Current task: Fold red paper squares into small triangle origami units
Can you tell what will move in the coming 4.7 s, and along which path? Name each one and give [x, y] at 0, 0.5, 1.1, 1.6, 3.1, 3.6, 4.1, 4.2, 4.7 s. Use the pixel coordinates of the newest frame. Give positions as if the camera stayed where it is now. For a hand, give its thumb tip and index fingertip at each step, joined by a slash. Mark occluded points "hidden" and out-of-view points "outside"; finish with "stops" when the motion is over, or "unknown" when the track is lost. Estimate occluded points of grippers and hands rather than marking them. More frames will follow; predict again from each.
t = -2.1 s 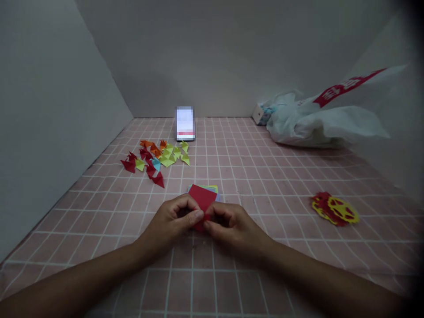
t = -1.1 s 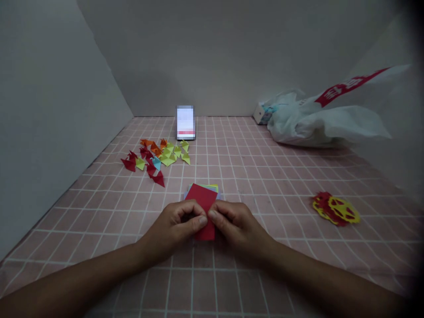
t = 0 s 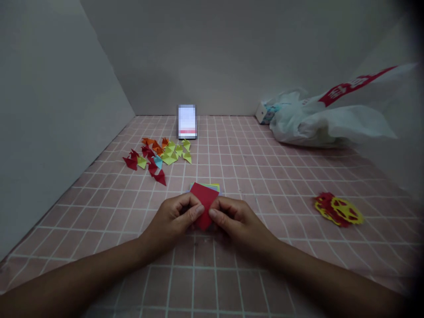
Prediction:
folded red origami paper: [205, 219] [205, 218] [209, 222] [203, 209] [206, 206] stops
left hand: [205, 207]/[199, 220] [205, 209]/[198, 222] [207, 218]/[202, 230] [204, 212]/[196, 220] [201, 204]/[198, 210] [201, 205]/[199, 196] [200, 205]/[200, 195] [200, 204]/[200, 195] [199, 204]/[197, 199]
right hand: [208, 211]/[218, 224] [209, 211]/[220, 223] [211, 212]/[217, 227] [211, 210]/[212, 222] [212, 204]/[212, 204] [213, 208]/[210, 204] stops

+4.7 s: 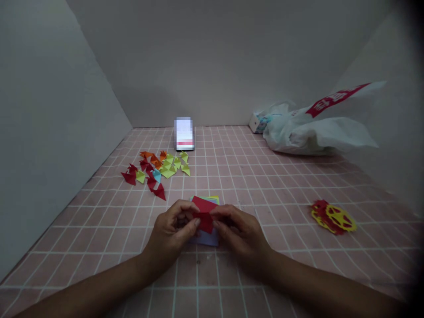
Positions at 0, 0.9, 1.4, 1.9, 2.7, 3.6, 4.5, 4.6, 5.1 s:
right hand: [215, 222]/[209, 218] [214, 221]/[211, 217] [213, 220]/[209, 213] [212, 219]/[209, 213] [210, 225]/[207, 222] [211, 226]/[208, 223] [212, 223]/[214, 226] [213, 220]/[215, 225] [213, 216]/[218, 223]

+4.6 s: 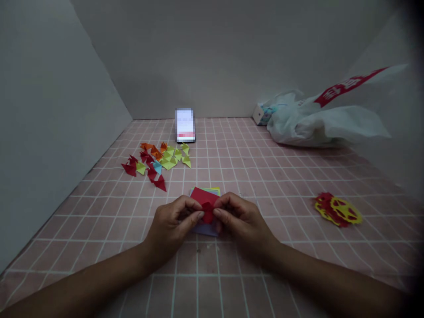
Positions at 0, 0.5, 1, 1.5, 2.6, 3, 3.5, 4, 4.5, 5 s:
left hand: [201, 213]/[201, 212] [202, 213]/[202, 209] [203, 215]/[203, 216] [205, 218]/[205, 223] [204, 216]/[208, 201] [203, 216]/[204, 215] [202, 215]/[202, 212] [204, 214]/[203, 210] [207, 221]/[208, 207] [206, 217]/[205, 212]
right hand: [213, 210]/[216, 215] [214, 206]/[218, 213] [213, 215]/[215, 218] [214, 219]/[218, 225] [215, 207]/[222, 214] [211, 216]/[214, 212] [213, 220]/[212, 216] [212, 219]/[208, 215] [218, 214]/[214, 218] [210, 222]/[208, 213]

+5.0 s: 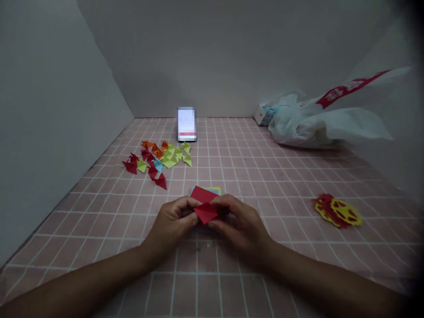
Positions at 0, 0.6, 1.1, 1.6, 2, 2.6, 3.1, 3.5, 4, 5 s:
folded red origami paper: [206, 212] [206, 209] [210, 211] [211, 212] [208, 215] [209, 214] [209, 218] [208, 223] [207, 228] [208, 220]
left hand: [207, 215]/[206, 211] [209, 219]/[208, 213] [208, 217]/[208, 219] [207, 215]/[207, 221] [205, 213]/[205, 223] [207, 215]/[205, 222] [206, 216]/[203, 226] [206, 217]/[203, 228] [205, 214]/[200, 227] [209, 227]/[200, 234]
right hand: [211, 220]/[209, 211] [217, 215]/[210, 217] [215, 215]/[220, 223] [214, 215]/[215, 214] [211, 218]/[213, 225] [212, 218]/[217, 229] [214, 219]/[217, 229] [214, 219]/[218, 234] [212, 222]/[217, 235] [213, 219]/[215, 230]

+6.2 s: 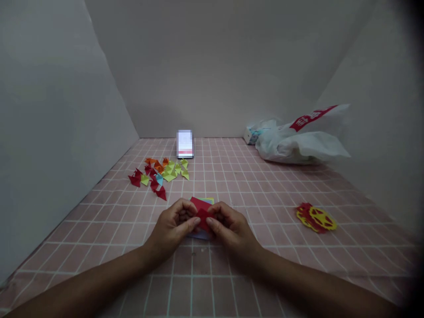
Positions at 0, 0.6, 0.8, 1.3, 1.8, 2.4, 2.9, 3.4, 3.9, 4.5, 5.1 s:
folded red origami paper: [203, 218] [202, 219] [205, 221] [204, 225] [204, 228] [205, 231] [202, 229] [202, 228] stops
left hand: [201, 219]/[195, 216] [200, 218]/[197, 217] [201, 218]/[199, 218] [200, 219]/[201, 221] [201, 222]/[203, 225] [200, 223]/[203, 229] [201, 221]/[200, 227] [200, 219]/[197, 228] [200, 217]/[198, 222] [196, 218]/[197, 225] [198, 219]/[199, 226]
right hand: [207, 219]/[207, 222] [208, 221]/[207, 216] [210, 216]/[207, 219] [209, 215]/[208, 226] [207, 217]/[207, 226] [208, 218]/[209, 228] [205, 224]/[211, 235] [200, 228]/[207, 237] [203, 225]/[208, 234] [200, 226]/[204, 237] [198, 229]/[201, 234]

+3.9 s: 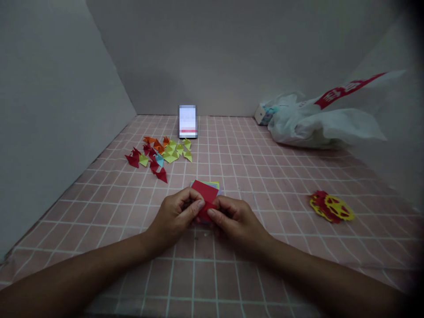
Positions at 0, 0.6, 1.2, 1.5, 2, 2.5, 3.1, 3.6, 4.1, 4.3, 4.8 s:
right hand: [207, 211]/[213, 221] [204, 213]/[208, 224] [202, 216]/[205, 220] [205, 213]/[211, 223] [210, 206]/[213, 207] [211, 208]/[211, 207] [209, 208]/[211, 207] [210, 208]/[211, 207] [211, 207]/[212, 206] [210, 208]/[211, 207] [213, 209]/[205, 209]

